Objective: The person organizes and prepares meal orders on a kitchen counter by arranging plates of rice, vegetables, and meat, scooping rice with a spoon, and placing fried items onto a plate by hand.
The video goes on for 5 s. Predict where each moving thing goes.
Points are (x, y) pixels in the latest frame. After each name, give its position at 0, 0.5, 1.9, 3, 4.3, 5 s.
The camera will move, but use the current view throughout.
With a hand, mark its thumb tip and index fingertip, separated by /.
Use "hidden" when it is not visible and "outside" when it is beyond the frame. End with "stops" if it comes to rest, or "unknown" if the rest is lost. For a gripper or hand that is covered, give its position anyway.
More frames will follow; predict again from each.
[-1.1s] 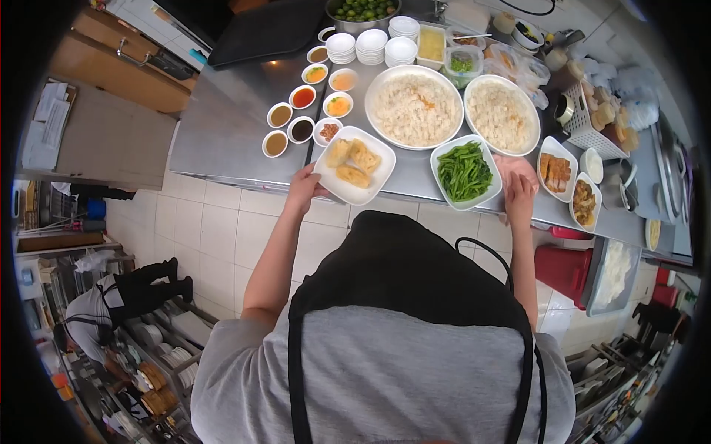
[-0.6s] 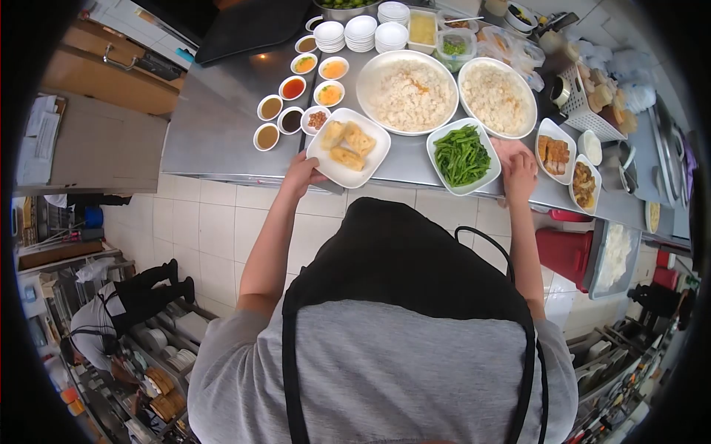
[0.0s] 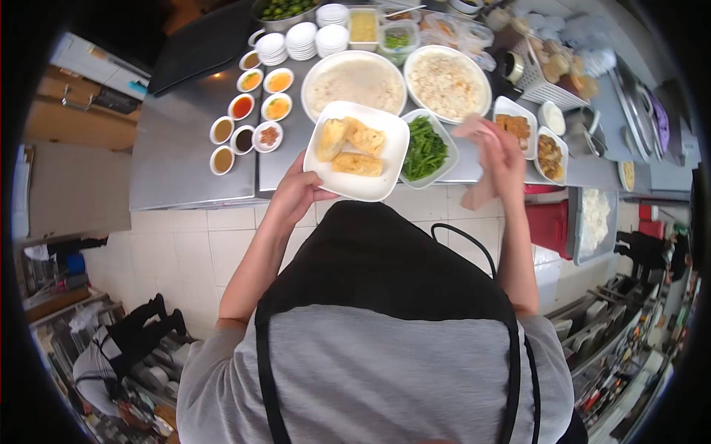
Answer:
white square plate: (357, 151) (413, 137) (428, 145) (442, 167) (438, 157) (307, 177)
pink cloth: (478, 161) (457, 132) (457, 223) (515, 163) (500, 172) (485, 147)
pale fried roll: (331, 139) (395, 122) (410, 133) (433, 142) (431, 150) (298, 177)
golden fried roll: (364, 135) (423, 128) (440, 139) (456, 165) (452, 150) (316, 166)
golden fried roll: (358, 164) (414, 152) (424, 161) (437, 180) (440, 158) (309, 176)
left hand: (320, 175)/(324, 147) (386, 157)/(387, 128) (403, 165)/(407, 137) (418, 165)/(429, 147) (414, 154)/(423, 137) (281, 202)/(283, 181)
right hand: (488, 136)/(486, 122) (468, 149)/(456, 134) (442, 189)/(439, 180) (459, 143)/(461, 126) (488, 142)/(488, 130) (496, 159)/(495, 154)

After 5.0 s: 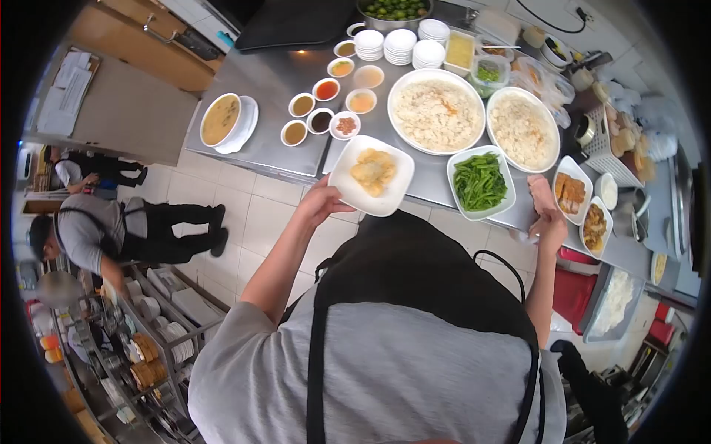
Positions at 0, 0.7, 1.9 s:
pale fried roll: (363, 172) (360, 154) (350, 164)
golden fried roll: (373, 174) (370, 161) (359, 169)
left hand: (343, 190)/(349, 171) (352, 188)/(349, 166) (330, 209)/(331, 206)
right hand: (547, 214)/(548, 209) (545, 192)/(549, 186) (512, 51)/(509, 46)

